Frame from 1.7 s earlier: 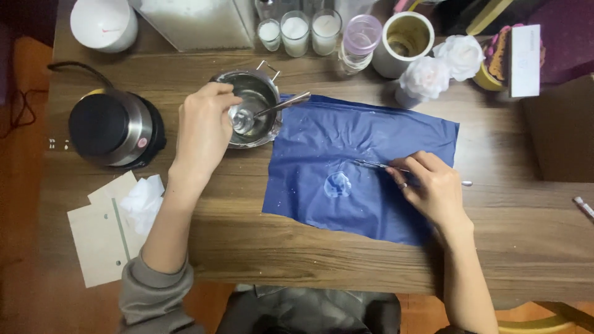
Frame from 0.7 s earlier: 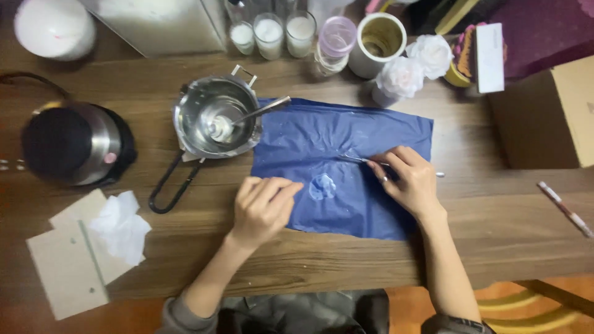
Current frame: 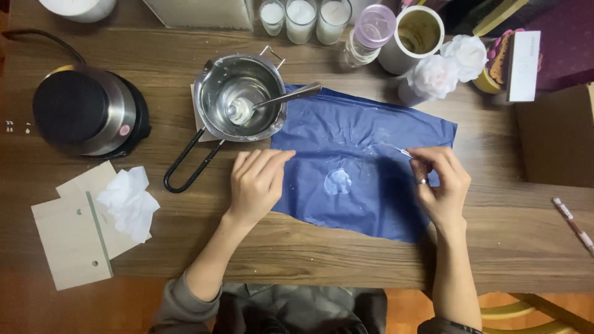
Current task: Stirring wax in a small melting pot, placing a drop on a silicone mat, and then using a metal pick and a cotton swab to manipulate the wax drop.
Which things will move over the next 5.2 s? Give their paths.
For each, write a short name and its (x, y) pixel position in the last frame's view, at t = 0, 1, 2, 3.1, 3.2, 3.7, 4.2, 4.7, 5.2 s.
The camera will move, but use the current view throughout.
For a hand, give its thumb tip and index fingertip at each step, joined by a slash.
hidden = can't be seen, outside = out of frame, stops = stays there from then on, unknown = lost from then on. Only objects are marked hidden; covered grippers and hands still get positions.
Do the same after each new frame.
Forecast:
thin double-ended metal pick: (423, 161) (415, 189) (437, 167) (430, 180) (426, 172) (419, 174) (424, 177) (409, 184) (406, 185)
left hand: (279, 157)/(294, 153) (292, 164)/(299, 163) (298, 169)/(303, 168) (306, 176)/(309, 177) (305, 176)/(309, 177) (303, 173)/(308, 174) (303, 173)/(308, 173) (300, 173)/(305, 172) (306, 175)/(309, 172)
right hand: (412, 156)/(408, 151) (396, 191)/(384, 188) (420, 160)/(403, 159) (454, 178)/(423, 150) (424, 160)/(427, 150) (396, 166)/(393, 166) (389, 172)/(399, 177) (369, 185)/(383, 187) (368, 184)/(380, 185)

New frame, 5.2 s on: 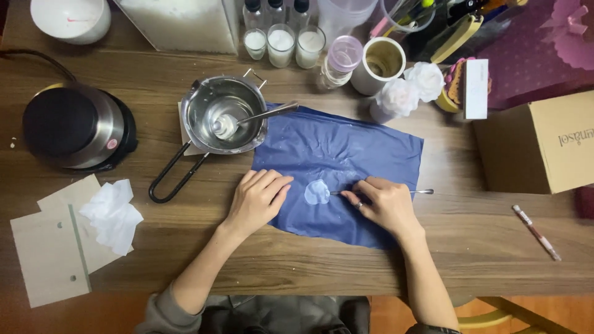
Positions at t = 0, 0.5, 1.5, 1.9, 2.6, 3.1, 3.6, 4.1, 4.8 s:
thin double-ended metal pick: (381, 193) (380, 192) (378, 190) (377, 189) (374, 187) (374, 186) (372, 184) (371, 183) (378, 189)
right hand: (346, 193)/(358, 194) (346, 191)/(357, 193) (344, 188)/(356, 191) (343, 187)/(354, 188) (340, 184)/(352, 187) (340, 183)/(352, 185) (338, 181)/(349, 183) (337, 180)/(347, 182) (345, 190)/(357, 190)

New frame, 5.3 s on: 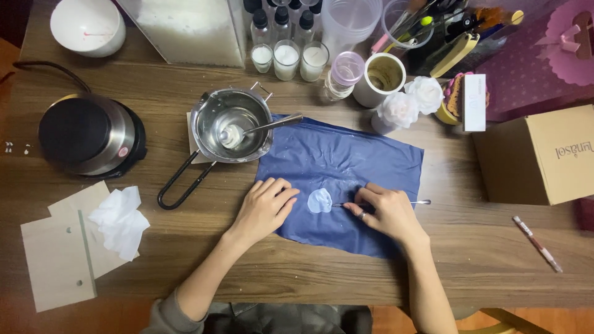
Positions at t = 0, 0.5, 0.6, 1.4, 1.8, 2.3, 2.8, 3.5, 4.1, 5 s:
thin double-ended metal pick: (380, 203) (379, 207) (379, 208) (376, 219) (374, 223) (372, 226) (370, 230) (363, 234) (359, 238) (316, 216)
left hand: (294, 197)/(295, 195) (294, 197)/(295, 195) (294, 197)/(295, 195) (293, 197)/(295, 195) (294, 197)/(294, 195) (294, 198)/(295, 196) (293, 197)/(294, 195) (294, 199)/(294, 195) (294, 199)/(294, 196) (317, 225)/(323, 215)
right hand: (348, 206)/(361, 206) (346, 210)/(359, 210) (345, 211)/(359, 211) (344, 216)/(356, 217) (342, 216)/(353, 219) (339, 218)/(353, 223) (337, 219)/(349, 222) (333, 220)/(345, 224) (330, 221)/(342, 226) (338, 214)/(331, 214)

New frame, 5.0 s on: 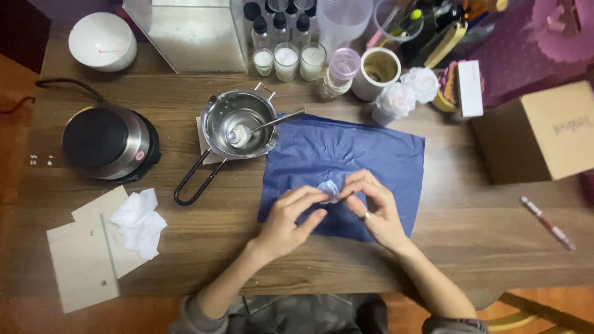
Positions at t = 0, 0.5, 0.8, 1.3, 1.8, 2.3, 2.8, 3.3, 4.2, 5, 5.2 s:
thin double-ended metal pick: (325, 201) (287, 208) (290, 220) (293, 231) (292, 232) (290, 231) (291, 230) (289, 230) (284, 223) (281, 215) (281, 213)
left hand: (326, 209)/(331, 200) (304, 202)/(315, 196) (304, 220)/(304, 220) (308, 223)/(307, 225) (304, 223)/(303, 225) (303, 221)/(301, 225) (303, 221)/(303, 225) (302, 221)/(301, 224) (298, 214)/(298, 218) (297, 210)/(295, 212) (296, 207)/(294, 211)
right hand: (346, 197)/(339, 198) (347, 164)/(341, 149) (344, 164)/(341, 154) stops

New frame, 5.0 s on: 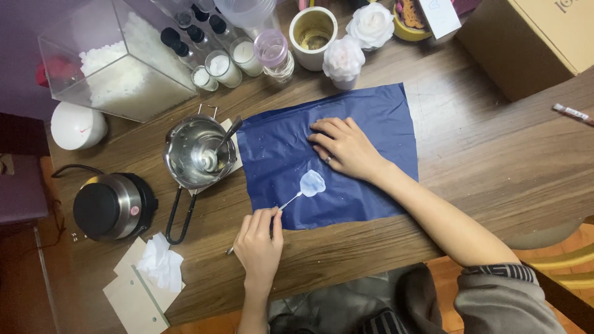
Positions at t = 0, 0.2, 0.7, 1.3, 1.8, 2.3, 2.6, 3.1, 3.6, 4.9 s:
thin double-ended metal pick: (265, 222) (263, 221) (261, 215) (257, 209) (257, 208) (256, 204) (257, 201) (258, 197) (259, 195) (262, 190)
left hand: (278, 211)/(278, 214) (276, 210)/(277, 214) (274, 207)/(274, 209) (273, 203)/(270, 205) (273, 202)/(269, 204) (272, 200)/(269, 201) (271, 197)/(269, 198) (272, 193)/(270, 194) (273, 192)/(271, 193) (278, 187)/(275, 187)

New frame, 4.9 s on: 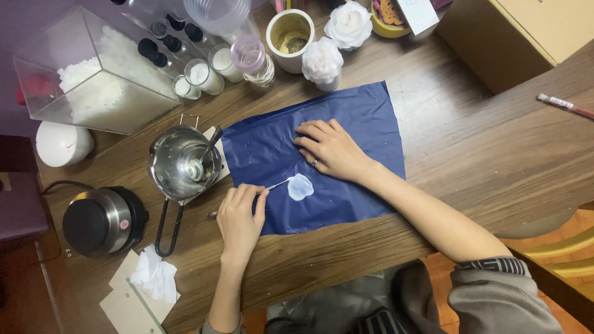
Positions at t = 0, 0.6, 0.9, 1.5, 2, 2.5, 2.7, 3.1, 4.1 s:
thin double-ended metal pick: (251, 196) (253, 194) (252, 194) (246, 199) (247, 203) (248, 206) (249, 208) (250, 213) (250, 207)
left hand: (266, 192)/(264, 192) (270, 190)/(268, 190) (266, 191)/(264, 191) (262, 196)/(261, 196) (262, 200)/(262, 199) (263, 203)/(263, 202) (265, 205)/(265, 204) (267, 209)/(267, 208) (266, 204)/(266, 203)

